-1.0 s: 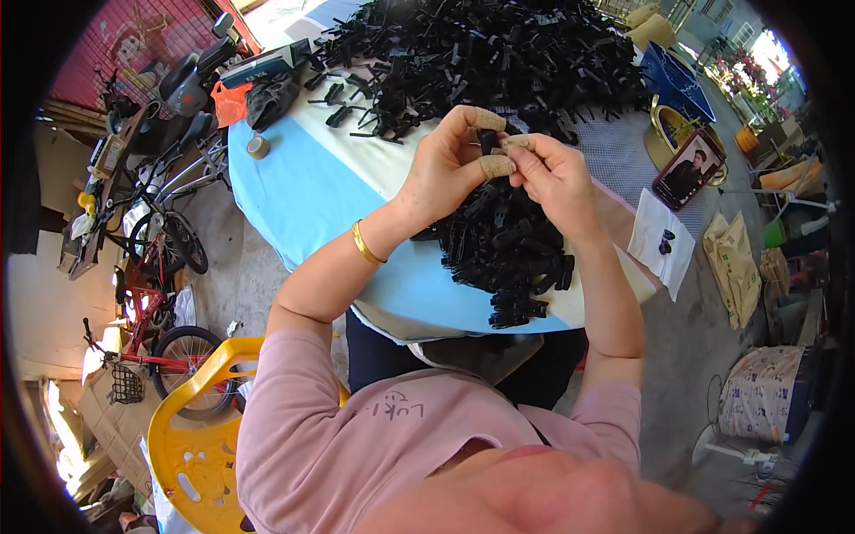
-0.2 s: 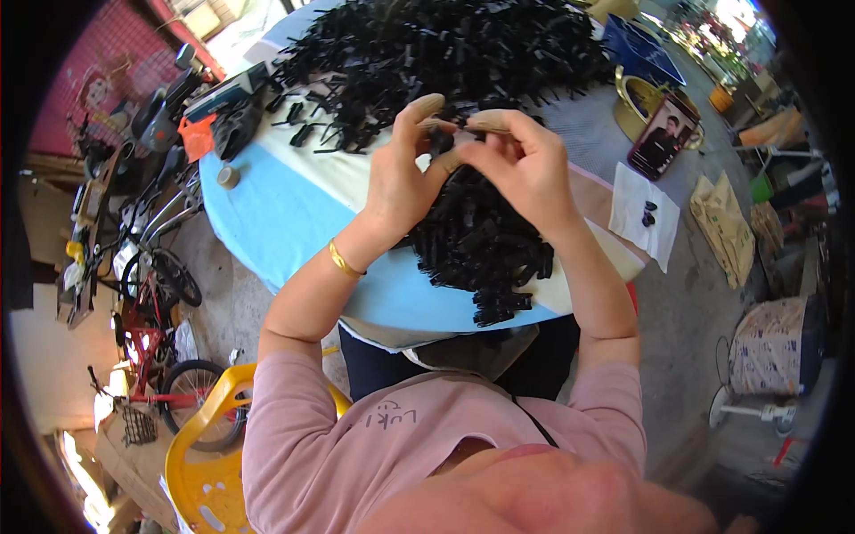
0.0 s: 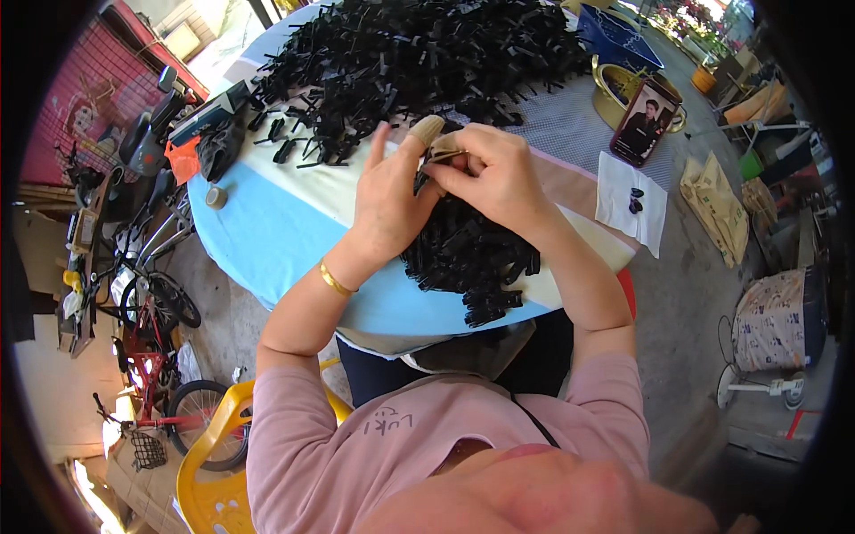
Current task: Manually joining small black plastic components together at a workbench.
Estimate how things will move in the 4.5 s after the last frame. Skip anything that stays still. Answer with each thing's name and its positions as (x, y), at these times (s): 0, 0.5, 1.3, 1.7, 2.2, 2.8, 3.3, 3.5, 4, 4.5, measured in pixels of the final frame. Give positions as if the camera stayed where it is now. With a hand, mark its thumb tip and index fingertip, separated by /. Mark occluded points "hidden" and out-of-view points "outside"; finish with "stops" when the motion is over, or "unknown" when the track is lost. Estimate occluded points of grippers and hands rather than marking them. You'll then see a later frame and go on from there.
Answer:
small black plastic clip: (426, 159) (449, 179) (431, 150) hidden hidden hidden hidden hidden hidden hidden
small black plastic clip: hidden hidden hidden hidden (454, 126) (405, 124) (429, 142) (420, 151) (387, 133) (433, 155)
left hand: (440, 179)/(432, 121) (444, 196)/(441, 183) (436, 164)/(429, 141) (450, 170)/(437, 138) (439, 159)/(434, 130) (414, 141)/(406, 94) (437, 157)/(428, 133) (432, 158)/(425, 140) (370, 119)/(393, 94) (445, 180)/(440, 129)
right hand: (435, 169)/(440, 147) (460, 178)/(450, 163) (448, 152)/(445, 159) (506, 112)/(502, 110) (499, 135)/(501, 127) (438, 157)/(437, 147) (448, 146)/(442, 151) (444, 152)/(439, 159) (443, 156)/(451, 144) (440, 163)/(446, 148)

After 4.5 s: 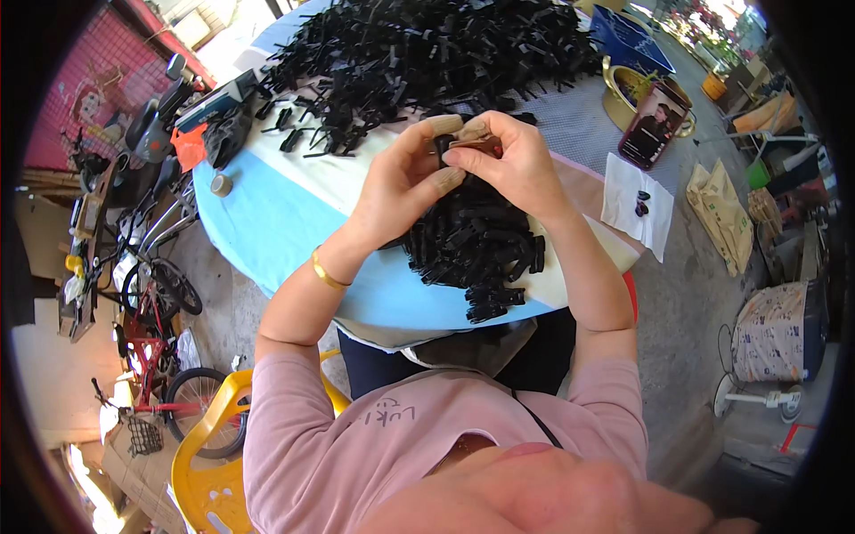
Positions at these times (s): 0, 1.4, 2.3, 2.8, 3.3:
small black plastic clip: hidden (523, 126) (424, 130) (431, 139) (436, 146)
left hand: (456, 174)/(453, 123) (454, 167)/(462, 141) (436, 146)/(435, 114) (445, 154)/(433, 128) (444, 161)/(423, 107)
right hand: (451, 156)/(458, 142) (538, 131)/(530, 116) (480, 125)/(470, 112) (455, 144)/(443, 144) (444, 154)/(450, 137)

